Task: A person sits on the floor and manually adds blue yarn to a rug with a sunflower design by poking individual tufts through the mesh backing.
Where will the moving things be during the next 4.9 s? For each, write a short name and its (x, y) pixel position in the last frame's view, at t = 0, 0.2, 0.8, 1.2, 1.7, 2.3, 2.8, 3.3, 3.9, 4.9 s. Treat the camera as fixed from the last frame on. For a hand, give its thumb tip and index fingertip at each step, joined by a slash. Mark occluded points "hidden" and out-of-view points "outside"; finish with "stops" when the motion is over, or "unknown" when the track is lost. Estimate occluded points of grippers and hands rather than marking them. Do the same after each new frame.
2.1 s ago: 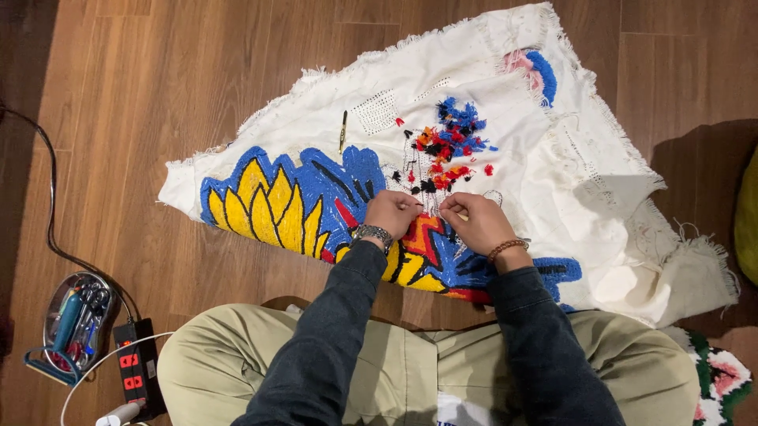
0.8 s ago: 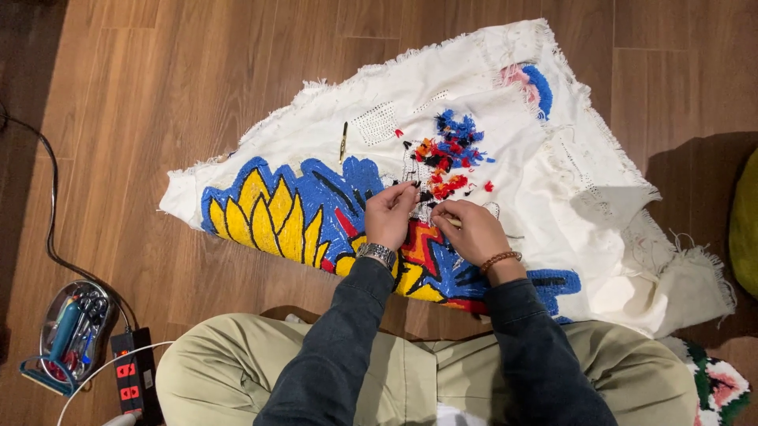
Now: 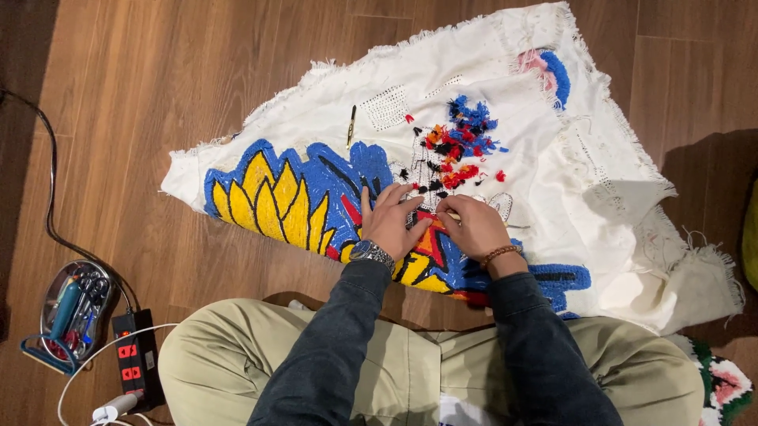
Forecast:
left hand: (428, 220)/(423, 200) (428, 219)/(423, 200) (428, 219)/(424, 198) (428, 222)/(423, 200) (429, 220)/(424, 199) (430, 219)/(425, 199) (429, 214)/(425, 210) (421, 203)/(421, 209) (420, 207)/(423, 210) (418, 188)/(418, 173)

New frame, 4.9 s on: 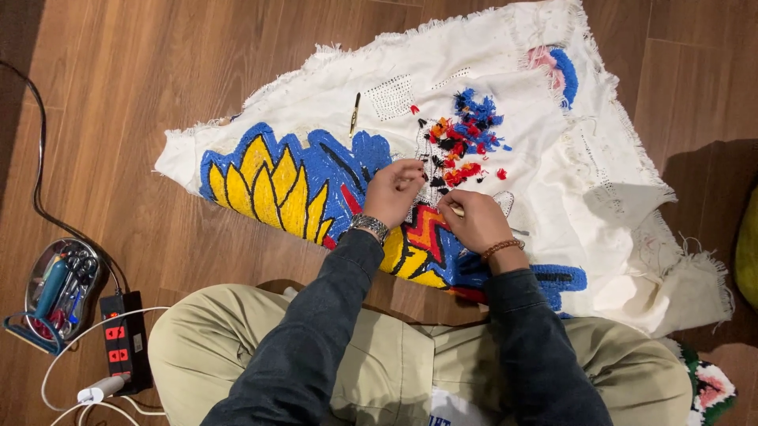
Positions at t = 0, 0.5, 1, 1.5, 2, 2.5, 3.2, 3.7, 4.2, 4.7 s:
left hand: (420, 181)/(420, 165) (427, 218)/(423, 199) (429, 220)/(424, 200) (430, 211)/(423, 201) (420, 194)/(422, 199) (421, 181)/(420, 156) (430, 217)/(421, 187) stops

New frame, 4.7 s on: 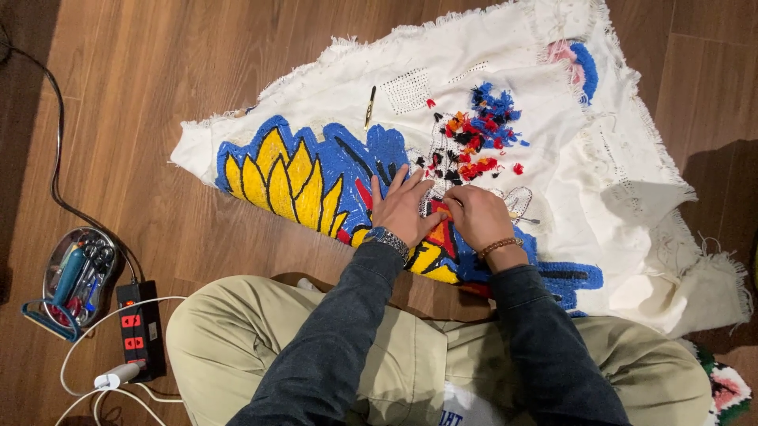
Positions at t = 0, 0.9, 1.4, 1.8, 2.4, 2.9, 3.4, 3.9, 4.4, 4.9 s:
left hand: (440, 215)/(432, 182) (444, 213)/(433, 181) (443, 214)/(433, 182) (443, 214)/(432, 183) (445, 214)/(434, 182) (447, 214)/(435, 182) (445, 214)/(434, 182) (447, 213)/(434, 182) (444, 212)/(436, 192) (437, 195)/(435, 200)

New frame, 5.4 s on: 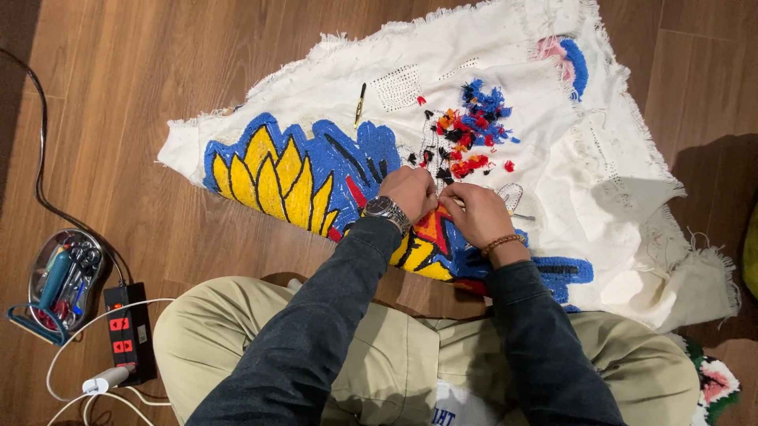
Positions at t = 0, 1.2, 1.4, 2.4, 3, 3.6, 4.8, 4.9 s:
small wooden-handled needle tool: (457, 202) (439, 197) (434, 197) (432, 197) (466, 202) (462, 203) (437, 198) (436, 198)

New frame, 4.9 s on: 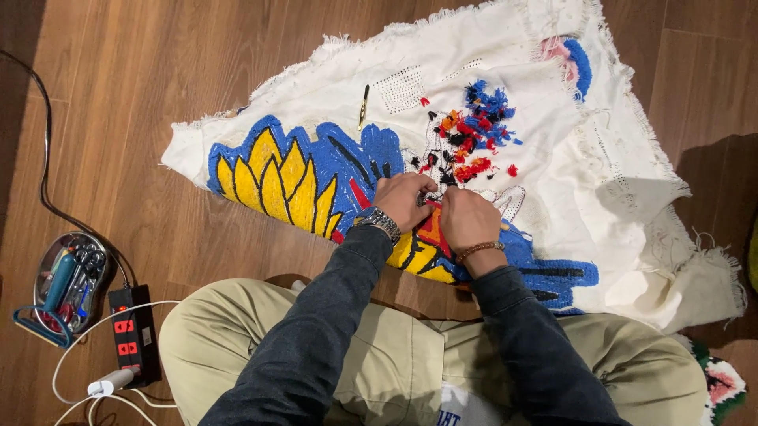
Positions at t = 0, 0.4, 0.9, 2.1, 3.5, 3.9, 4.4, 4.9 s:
small wooden-handled needle tool: (437, 200) (437, 200) (446, 202) (460, 209) (433, 196) stops
left hand: (431, 209)/(433, 192) (431, 209)/(431, 191) (430, 209)/(431, 193) (419, 172)/(422, 176) (426, 208)/(423, 195) stops

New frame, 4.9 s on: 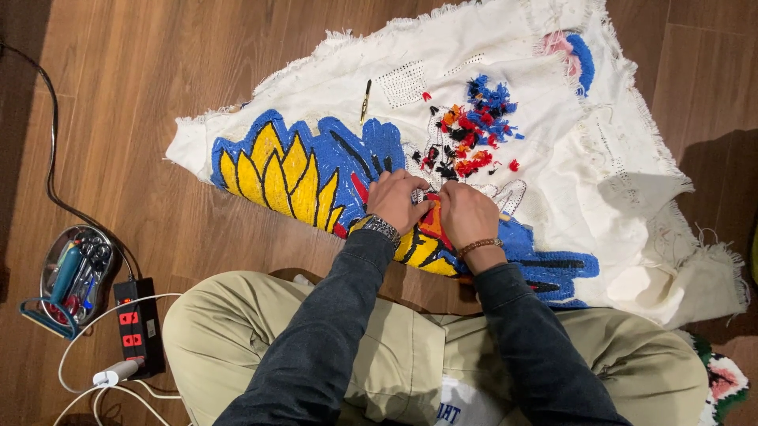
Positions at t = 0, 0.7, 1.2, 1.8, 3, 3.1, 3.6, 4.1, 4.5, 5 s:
small wooden-handled needle tool: (435, 193) (432, 193) (448, 191) (437, 193) (437, 189) (437, 190) (450, 189) (449, 193) (444, 193) (453, 196)
left hand: (427, 204)/(424, 192) (427, 204)/(422, 191) (427, 205)/(423, 191) (428, 205)/(424, 189) (430, 206)/(424, 200) (430, 206)/(424, 200) (432, 210)/(428, 202) (437, 215)/(442, 201) stops

